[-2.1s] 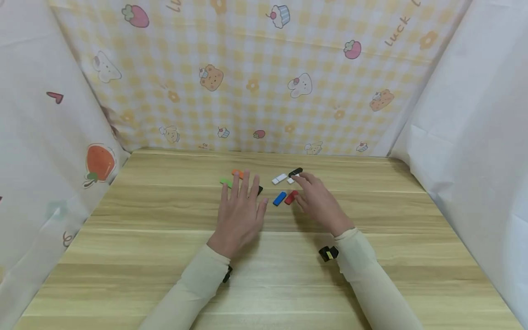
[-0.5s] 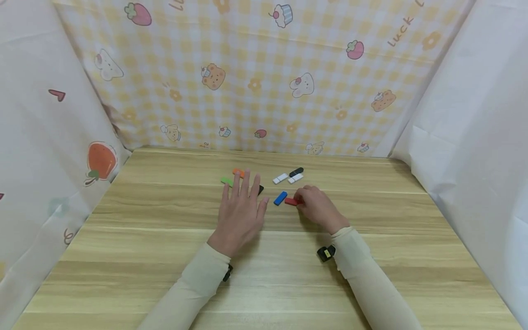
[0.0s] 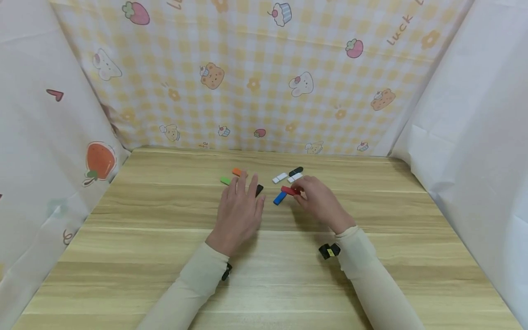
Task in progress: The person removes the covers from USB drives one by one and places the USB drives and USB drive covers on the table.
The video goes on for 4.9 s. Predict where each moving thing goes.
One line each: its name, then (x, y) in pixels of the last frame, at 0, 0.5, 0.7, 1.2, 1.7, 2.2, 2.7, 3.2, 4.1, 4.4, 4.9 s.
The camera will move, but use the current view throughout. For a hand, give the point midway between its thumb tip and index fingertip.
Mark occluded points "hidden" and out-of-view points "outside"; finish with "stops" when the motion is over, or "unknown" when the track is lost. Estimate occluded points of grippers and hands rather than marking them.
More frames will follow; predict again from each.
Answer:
red USB drive: (290, 191) (283, 189) (279, 192) (276, 196) stops
red USB cap: (284, 189) (274, 187) (268, 191) (267, 196) hidden hidden hidden hidden hidden hidden hidden
left hand: (257, 186) (259, 190) (260, 194) (263, 198) stops
right hand: (290, 195) (282, 193) (276, 196) (271, 200) stops

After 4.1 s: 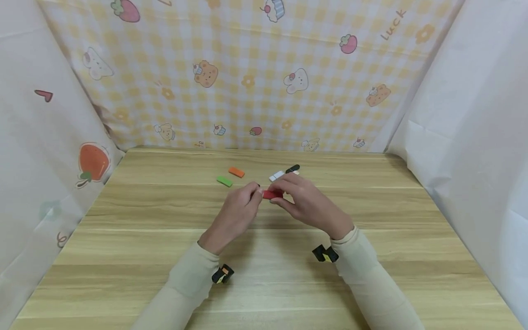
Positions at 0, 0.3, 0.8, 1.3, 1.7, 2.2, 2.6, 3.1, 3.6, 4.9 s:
red USB drive: (273, 194) (273, 195) (275, 194) (275, 194) (275, 193) (310, 175) (322, 173) (323, 184) (324, 214) (319, 223)
red USB cap: hidden hidden hidden hidden hidden hidden (236, 172) (257, 186) (260, 193) (268, 198)
right hand: (267, 200) (267, 201) (268, 200) (270, 199) (270, 198) (301, 181) (316, 177) (319, 191) (319, 215) (321, 221)

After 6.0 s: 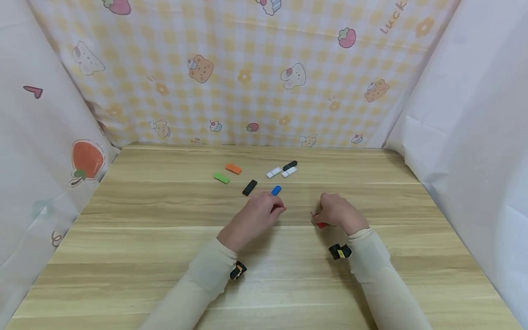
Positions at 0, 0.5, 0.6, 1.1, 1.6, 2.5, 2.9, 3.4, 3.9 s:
red USB cap: (284, 209) (291, 210) hidden hidden hidden (309, 224) stops
left hand: (282, 212) (290, 212) (291, 213) (304, 224) (307, 226) (294, 206) (272, 190) (268, 199) (268, 198)
right hand: (315, 222) (315, 223) (316, 222) (330, 207) (337, 204) (338, 203) (338, 202) stops

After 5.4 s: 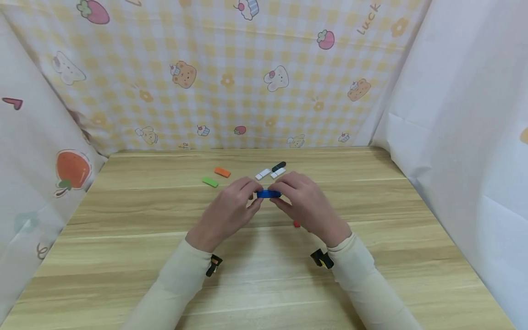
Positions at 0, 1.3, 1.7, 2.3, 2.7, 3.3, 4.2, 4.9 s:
blue USB drive: (271, 194) (290, 180) (292, 179) (291, 184) (285, 200) (279, 217) (280, 220) (282, 226)
blue USB cap: (260, 194) (232, 186) (239, 192) (240, 194) (242, 195) (242, 196) (242, 197) (246, 204)
left hand: (258, 198) (229, 190) (235, 195) (238, 197) (239, 199) (240, 200) (240, 201) (245, 207)
right hand: (267, 199) (287, 183) (289, 181) (288, 189) (283, 206) (280, 225) (279, 228) (283, 221)

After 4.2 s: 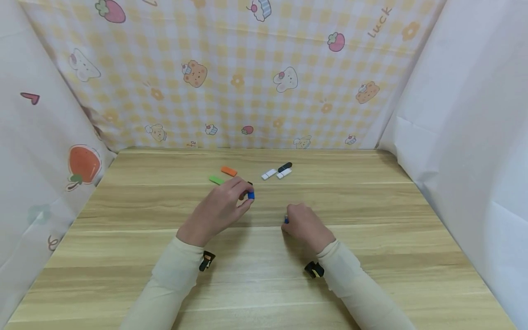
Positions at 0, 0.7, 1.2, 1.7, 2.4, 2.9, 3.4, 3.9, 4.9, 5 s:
blue USB cap: (251, 195) (255, 203) (267, 216) (280, 221) stops
left hand: (248, 199) (252, 206) (265, 217) (277, 224) (275, 227) (277, 228) (277, 230) (263, 198) (210, 182) (209, 181)
right hand: (285, 227) (289, 220) (290, 209) (292, 208) (292, 208) (292, 208) (292, 208) (295, 207) stops

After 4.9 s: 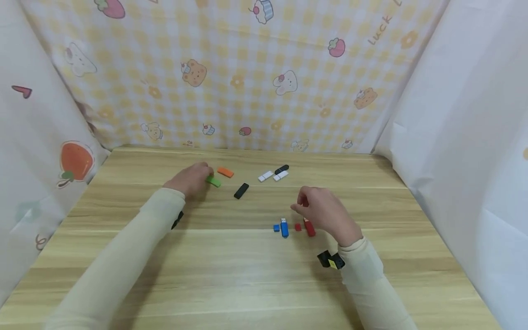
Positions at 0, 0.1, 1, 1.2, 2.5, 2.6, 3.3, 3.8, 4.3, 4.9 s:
green USB drive: (214, 182) (214, 182) (221, 178) (226, 175) (255, 188) (256, 189) (258, 192) (257, 193) (257, 195) (284, 179)
green USB cap: (209, 180) (208, 179) (214, 179) (218, 177) (245, 189) (245, 190) (246, 193) (247, 194) (246, 196) (214, 177)
left hand: (207, 182) (206, 182) (210, 182) (214, 180) (243, 191) (244, 192) (246, 196) (245, 198) (244, 200) (214, 181)
right hand: (294, 210) (294, 210) (294, 203) (293, 196) (256, 190) (256, 193) (254, 196) (254, 197) (254, 199) (280, 184)

